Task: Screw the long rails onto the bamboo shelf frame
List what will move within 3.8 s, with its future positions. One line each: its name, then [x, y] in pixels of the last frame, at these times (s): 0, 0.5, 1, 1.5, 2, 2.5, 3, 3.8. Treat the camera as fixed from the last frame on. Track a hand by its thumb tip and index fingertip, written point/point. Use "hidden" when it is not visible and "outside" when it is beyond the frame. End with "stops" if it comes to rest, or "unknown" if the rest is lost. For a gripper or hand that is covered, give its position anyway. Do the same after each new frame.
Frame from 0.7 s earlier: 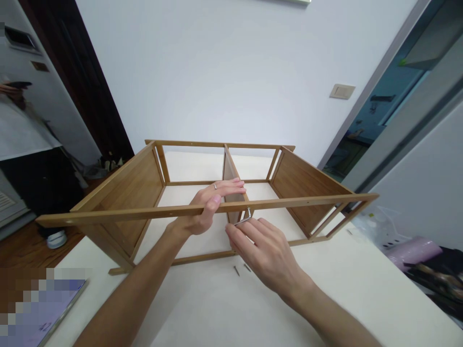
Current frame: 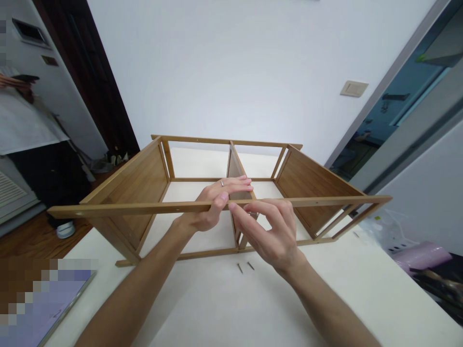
silver hex key: [250, 214] hidden hidden hidden [260, 211] [265, 208] [267, 210] [267, 212]
right hand: [241, 211]/[232, 207] [247, 208]/[238, 207] [255, 204]/[246, 205] [256, 206]/[242, 205] [271, 196]/[263, 200] [269, 209]/[267, 198] [275, 212]/[279, 208] [275, 213]/[281, 213]

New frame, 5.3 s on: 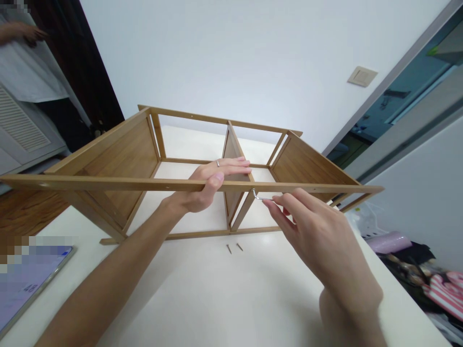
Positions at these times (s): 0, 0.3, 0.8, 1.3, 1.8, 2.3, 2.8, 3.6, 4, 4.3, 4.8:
silver hex key: [261, 199] [263, 200] [256, 199] [254, 198] [249, 200] [235, 201] [243, 192] [248, 190] [251, 190] [253, 191] [267, 187]
right hand: [269, 203]/[279, 217] [268, 202]/[282, 216] [260, 204]/[270, 225] [240, 211]/[245, 223] [246, 202]/[250, 209] [231, 196]/[241, 198] [230, 187]/[251, 196] [238, 183]/[247, 186] [258, 177]/[257, 172] [264, 177]/[260, 173] [274, 191]/[269, 170]

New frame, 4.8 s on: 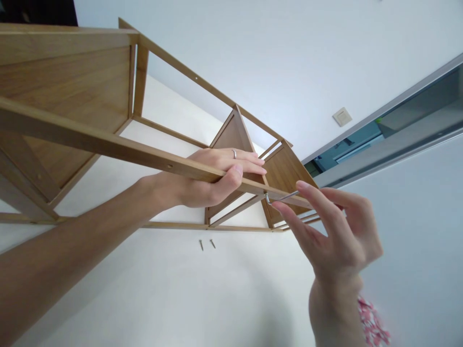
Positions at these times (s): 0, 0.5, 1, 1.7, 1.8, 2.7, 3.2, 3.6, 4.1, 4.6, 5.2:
silver hex key: [280, 199] [277, 204] [265, 201] [257, 204] [259, 206] [236, 226] [228, 233] [224, 235] [219, 246] [213, 268] [224, 263]
metal screw: [265, 193] [264, 192] [264, 191] [262, 192] [262, 193] [253, 188] stops
metal screw: [201, 245] [201, 245] [201, 245] [201, 245] [201, 245] [201, 245] [201, 245] [201, 245] [190, 256] [190, 255] [197, 260]
left hand: [246, 167]/[263, 174] [247, 167]/[264, 175] [246, 166]/[263, 173] [244, 167]/[262, 173] [246, 168]/[263, 174] [232, 167]/[251, 169] [198, 246]/[199, 238] [193, 257]/[201, 247] [187, 256]/[192, 250] [187, 256]/[188, 255] [191, 263]/[197, 261]
right hand: [281, 202]/[298, 184] [272, 203]/[292, 202] [263, 205]/[265, 227] [245, 203]/[235, 215] [248, 202]/[238, 207] [240, 263]/[221, 269] [224, 242]/[219, 238] [218, 245]/[214, 238] [219, 253]/[212, 247] [220, 267]/[208, 267] [218, 263]/[205, 260]

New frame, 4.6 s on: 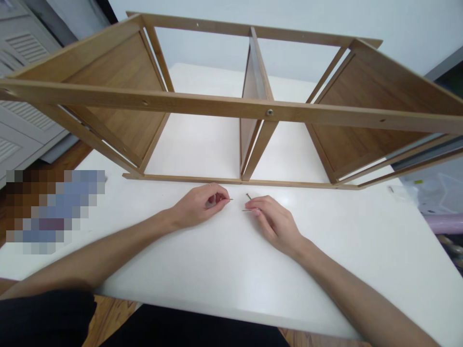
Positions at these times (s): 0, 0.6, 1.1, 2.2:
silver hex key: [250, 210] [261, 208] [244, 219] [241, 223]
metal screw: [229, 200] [233, 202] [234, 214] [236, 221]
left hand: [226, 200]/[228, 201] [228, 203]/[233, 203] [232, 214]/[231, 212] [231, 220]/[236, 221]
right hand: [256, 210]/[246, 210] [251, 204]/[244, 205] [240, 219]/[242, 222] [235, 226]/[240, 231]

